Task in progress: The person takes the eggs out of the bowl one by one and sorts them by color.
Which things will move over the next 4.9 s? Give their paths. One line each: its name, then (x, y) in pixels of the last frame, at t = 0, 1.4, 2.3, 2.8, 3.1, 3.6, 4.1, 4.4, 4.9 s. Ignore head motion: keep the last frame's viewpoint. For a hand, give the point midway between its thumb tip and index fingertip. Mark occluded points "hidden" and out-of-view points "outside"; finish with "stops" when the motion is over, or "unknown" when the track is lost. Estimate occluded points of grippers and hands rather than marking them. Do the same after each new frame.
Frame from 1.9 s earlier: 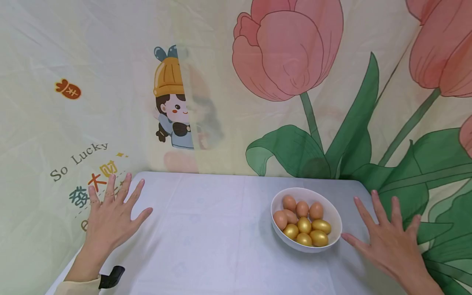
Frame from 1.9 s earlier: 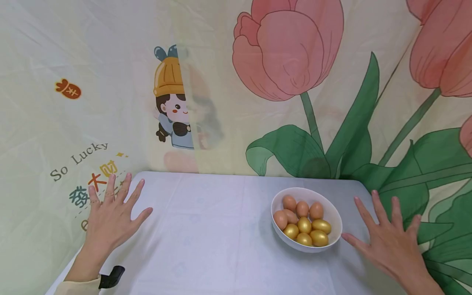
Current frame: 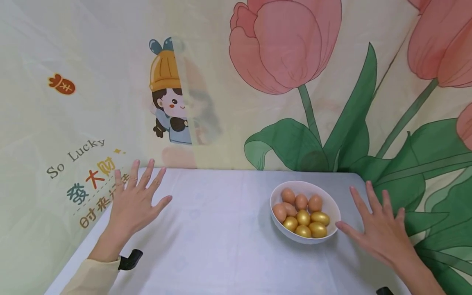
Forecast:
left hand: (165, 184) (204, 182) (246, 180) (264, 182) (274, 184) (294, 192) (307, 198) (311, 201) (315, 203)
right hand: (344, 205) (340, 206) (338, 206) (334, 210) (336, 213) stops

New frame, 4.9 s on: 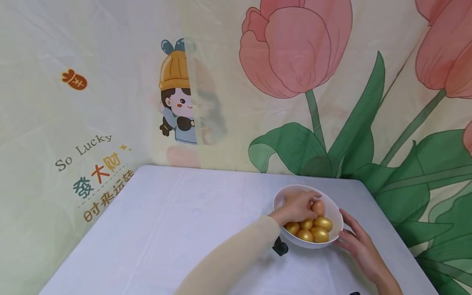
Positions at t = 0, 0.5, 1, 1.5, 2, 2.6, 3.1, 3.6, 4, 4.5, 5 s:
brown egg: (319, 208) (320, 210) (323, 209) (319, 203) (298, 193) (269, 187) (253, 196) (247, 203) stops
left hand: (319, 207) (322, 209) (325, 208) (321, 203) (300, 192) (271, 186) (254, 195) (247, 203) stops

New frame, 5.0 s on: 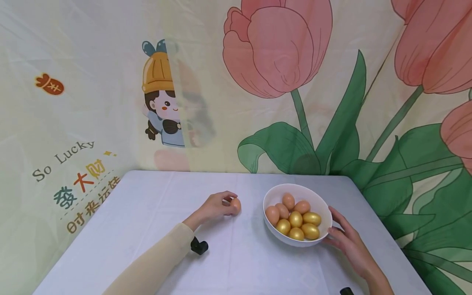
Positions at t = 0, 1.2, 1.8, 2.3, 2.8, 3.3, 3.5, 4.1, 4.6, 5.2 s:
left hand: (235, 205) (237, 191) (260, 186) (283, 193) (297, 202) (304, 205) (307, 207) (309, 208) (310, 207) (309, 202)

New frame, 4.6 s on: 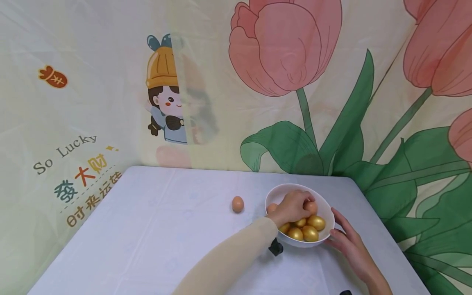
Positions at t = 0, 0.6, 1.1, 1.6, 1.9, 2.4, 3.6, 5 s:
brown egg: (311, 208) (310, 203) (298, 195) (277, 187) (262, 188) (239, 190) (225, 202) (226, 204)
left hand: (313, 208) (312, 203) (299, 194) (278, 185) (262, 185) (239, 187) (224, 201) (225, 201)

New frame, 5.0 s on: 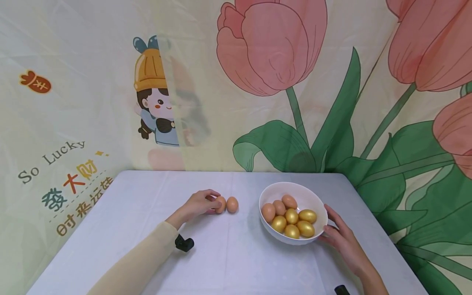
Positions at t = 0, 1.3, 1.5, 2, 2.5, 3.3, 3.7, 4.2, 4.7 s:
brown egg: (289, 202) (289, 202) (289, 202) (289, 202) (289, 202) (298, 205) (299, 207) (300, 206) (298, 199)
left hand: (219, 202) (233, 187) (244, 185) (274, 191) (286, 197) (298, 204) (301, 207) (302, 206) (302, 201)

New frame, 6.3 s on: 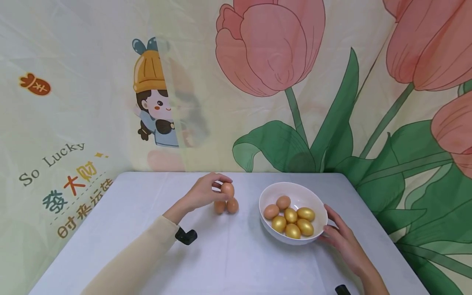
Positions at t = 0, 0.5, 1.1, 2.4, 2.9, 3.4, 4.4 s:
brown egg: (227, 191) (208, 197) (203, 206) (207, 205) stops
left hand: (229, 191) (210, 197) (205, 204) (208, 203) (208, 200) (222, 186) (284, 194)

